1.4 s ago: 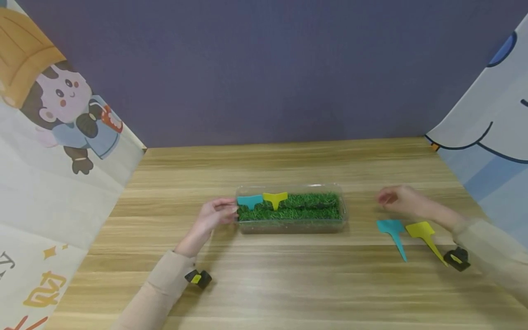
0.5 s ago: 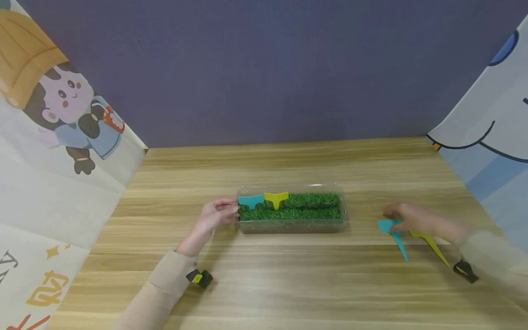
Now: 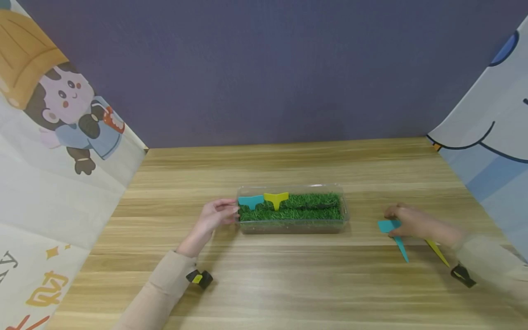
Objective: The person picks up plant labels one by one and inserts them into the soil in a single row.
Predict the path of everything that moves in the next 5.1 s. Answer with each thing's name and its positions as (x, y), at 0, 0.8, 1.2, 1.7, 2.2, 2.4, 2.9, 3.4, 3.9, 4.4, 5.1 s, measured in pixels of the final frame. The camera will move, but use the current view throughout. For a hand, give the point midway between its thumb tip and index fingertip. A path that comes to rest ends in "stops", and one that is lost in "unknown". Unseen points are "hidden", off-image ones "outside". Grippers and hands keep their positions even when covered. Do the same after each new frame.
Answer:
teal T-shaped plant label: (394, 233) (394, 232) (393, 232) (391, 228) (387, 224) (388, 224) (386, 217) (382, 196) (375, 182) (356, 178) (328, 183)
right hand: (392, 230) (392, 230) (391, 230) (389, 226) (391, 218) (392, 215) (388, 206) (389, 185) (386, 172) (366, 169) (338, 176)

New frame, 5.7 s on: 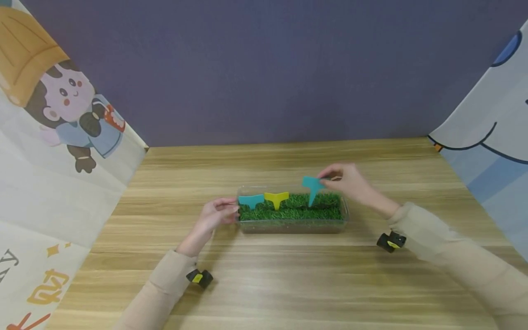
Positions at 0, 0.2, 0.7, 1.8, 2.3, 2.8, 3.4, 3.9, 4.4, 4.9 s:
teal T-shaped plant label: (314, 188) (312, 190) (307, 193) (302, 198) stops
right hand: (323, 182) (320, 185) (314, 189) (309, 195) (308, 196) (309, 198) (314, 194) (338, 195) (362, 199) (382, 203)

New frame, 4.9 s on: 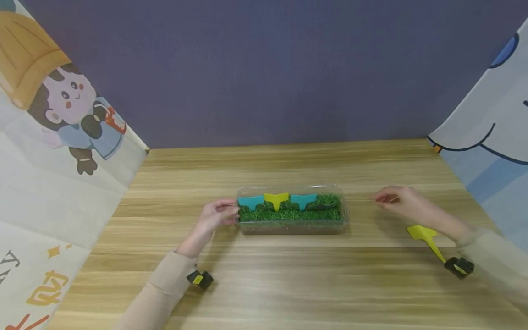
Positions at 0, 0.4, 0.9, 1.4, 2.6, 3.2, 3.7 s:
right hand: (382, 204) (396, 207) (403, 215) (411, 224) (423, 238) (426, 237) (421, 230)

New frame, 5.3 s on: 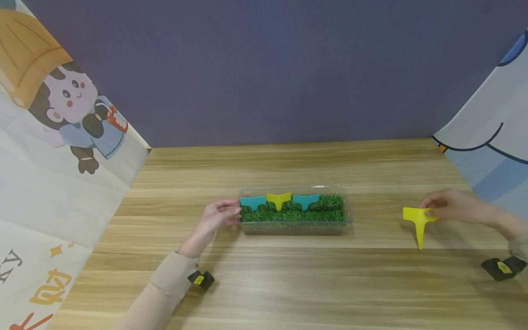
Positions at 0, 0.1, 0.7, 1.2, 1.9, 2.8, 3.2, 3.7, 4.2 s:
yellow T-shaped plant label: (420, 221) (416, 216) (396, 197) (378, 187) (354, 188) (335, 193) (333, 195) (332, 198) hidden
right hand: (428, 212) (426, 208) (411, 191) (392, 184) (368, 185) (348, 191) (347, 193) (347, 197) unknown

